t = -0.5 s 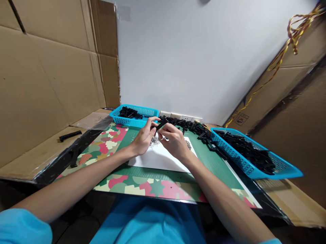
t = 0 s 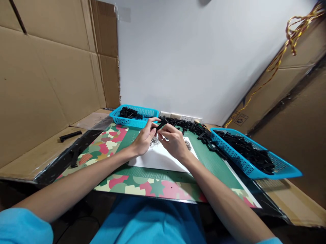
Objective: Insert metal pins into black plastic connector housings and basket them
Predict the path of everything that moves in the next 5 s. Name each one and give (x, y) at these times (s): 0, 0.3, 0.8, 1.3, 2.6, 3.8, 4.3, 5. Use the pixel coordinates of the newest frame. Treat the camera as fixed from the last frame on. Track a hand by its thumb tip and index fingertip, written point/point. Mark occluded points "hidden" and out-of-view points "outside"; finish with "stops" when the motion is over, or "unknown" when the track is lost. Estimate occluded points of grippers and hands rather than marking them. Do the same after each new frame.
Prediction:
black plastic connector housing: (161, 125) (160, 126) (158, 129) (159, 128) (156, 126) (165, 143) (165, 146) (164, 146)
left hand: (157, 129)/(160, 121) (159, 128)/(160, 119) (158, 126)/(159, 122) (160, 127)/(161, 122) (157, 125)/(158, 123) (162, 144)/(162, 142) (163, 148)/(162, 146) (163, 148)/(163, 147)
right hand: (160, 133)/(158, 138) (161, 133)/(158, 140) (160, 134)/(156, 133) (161, 134)/(157, 135) (161, 133)/(156, 130) (166, 136)/(163, 132) (168, 129)/(169, 134) (160, 132)/(165, 138)

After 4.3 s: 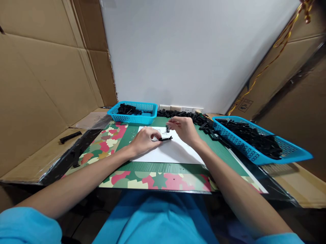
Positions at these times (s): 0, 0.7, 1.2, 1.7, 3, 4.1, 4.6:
black plastic connector housing: (168, 129) (168, 129) (168, 129) (168, 129) (168, 129) (154, 119) (147, 122)
left hand: (163, 141)/(162, 140) (164, 141)/(163, 140) (163, 140)/(162, 141) (163, 137)/(162, 136) (157, 130)/(159, 128) (158, 121)/(158, 122) (147, 114)/(148, 121)
right hand: (167, 122)/(168, 127) (159, 125)/(164, 131) (162, 128)/(164, 134) (167, 122)/(166, 127) unknown

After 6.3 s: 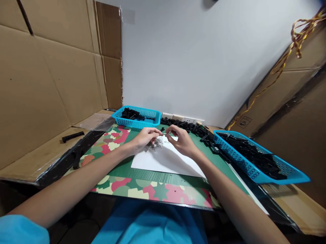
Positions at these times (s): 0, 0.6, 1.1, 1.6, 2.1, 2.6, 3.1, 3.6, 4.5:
left hand: (161, 134)/(162, 135) (158, 129)/(161, 131) (160, 130)/(161, 133) (161, 133)/(161, 133) (163, 137)/(162, 139) (164, 136)/(163, 139) (162, 133)/(162, 135) (164, 131)/(162, 125) (165, 132)/(165, 125)
right hand: (167, 135)/(167, 135) (162, 149)/(164, 149) (163, 149)/(163, 149) (163, 141)/(164, 142) (162, 139)/(165, 137) (163, 136)/(166, 134) (164, 134)/(163, 136) (167, 135)/(168, 138) (165, 136)/(163, 138)

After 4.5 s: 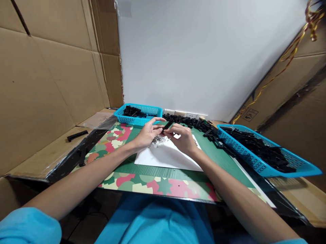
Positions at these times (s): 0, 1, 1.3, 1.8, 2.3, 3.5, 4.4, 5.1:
black plastic connector housing: (167, 126) (166, 133) (168, 138) (168, 142) (166, 142) (165, 143) (172, 134) (237, 130)
left hand: (166, 127)/(166, 121) (166, 135)/(168, 131) (165, 140)/(167, 139) (163, 146)/(164, 146) (164, 146)/(166, 146) (164, 146)/(163, 147) (169, 135)/(168, 133) (160, 128)/(162, 128)
right hand: (167, 132)/(166, 134) (171, 132)/(168, 134) (172, 129)/(168, 130) (169, 128)/(169, 132) (165, 129)/(167, 133) (165, 132)/(167, 136) (176, 132)/(177, 133) (231, 130)/(236, 131)

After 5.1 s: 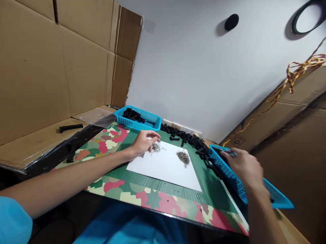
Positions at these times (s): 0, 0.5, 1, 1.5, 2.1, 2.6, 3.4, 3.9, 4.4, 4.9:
black plastic connector housing: hidden (173, 139) (174, 136) (163, 142) (153, 133) (165, 137) (166, 134) (164, 159) (164, 161) (161, 139)
left hand: (159, 137)/(160, 138) (158, 136)/(160, 137) (158, 137)/(160, 137) (163, 141)/(162, 144) (161, 137)/(161, 133) (167, 142)/(167, 144) (163, 133)/(165, 131) (165, 139)/(165, 138) (168, 164)/(171, 161) (165, 138)/(164, 130)
right hand: (223, 152)/(226, 154) (178, 140)/(177, 139) (177, 138)/(176, 137) (168, 140)/(167, 141) (168, 148)/(168, 149) (168, 140)/(168, 141) (168, 140)/(168, 143) (168, 138)/(168, 141) (177, 137)/(177, 139) (182, 135)/(182, 137)

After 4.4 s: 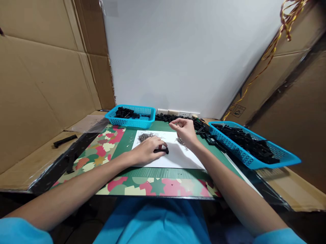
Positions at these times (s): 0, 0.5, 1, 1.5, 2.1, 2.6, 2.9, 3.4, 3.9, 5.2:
black plastic connector housing: (161, 150) (153, 129) (151, 126) (156, 127) (158, 124) (159, 127) (158, 127) (158, 127) (159, 131) (158, 137)
left hand: (166, 152)/(169, 148) (157, 127)/(155, 120) (154, 123)/(152, 122) (156, 126)/(157, 123) (159, 128)/(163, 125) (155, 132)/(159, 129) (153, 132)/(156, 128) (152, 133)/(155, 130) (157, 134)/(160, 130) (159, 139)/(159, 136)
right hand: (169, 123)/(171, 125) (174, 120)/(176, 122) (168, 123)/(170, 126) (166, 125)/(167, 128) (161, 131)/(162, 133) (161, 131)/(163, 133) (161, 134)/(161, 136) (161, 136)/(160, 138) (160, 133)/(161, 134) (162, 134)/(162, 138)

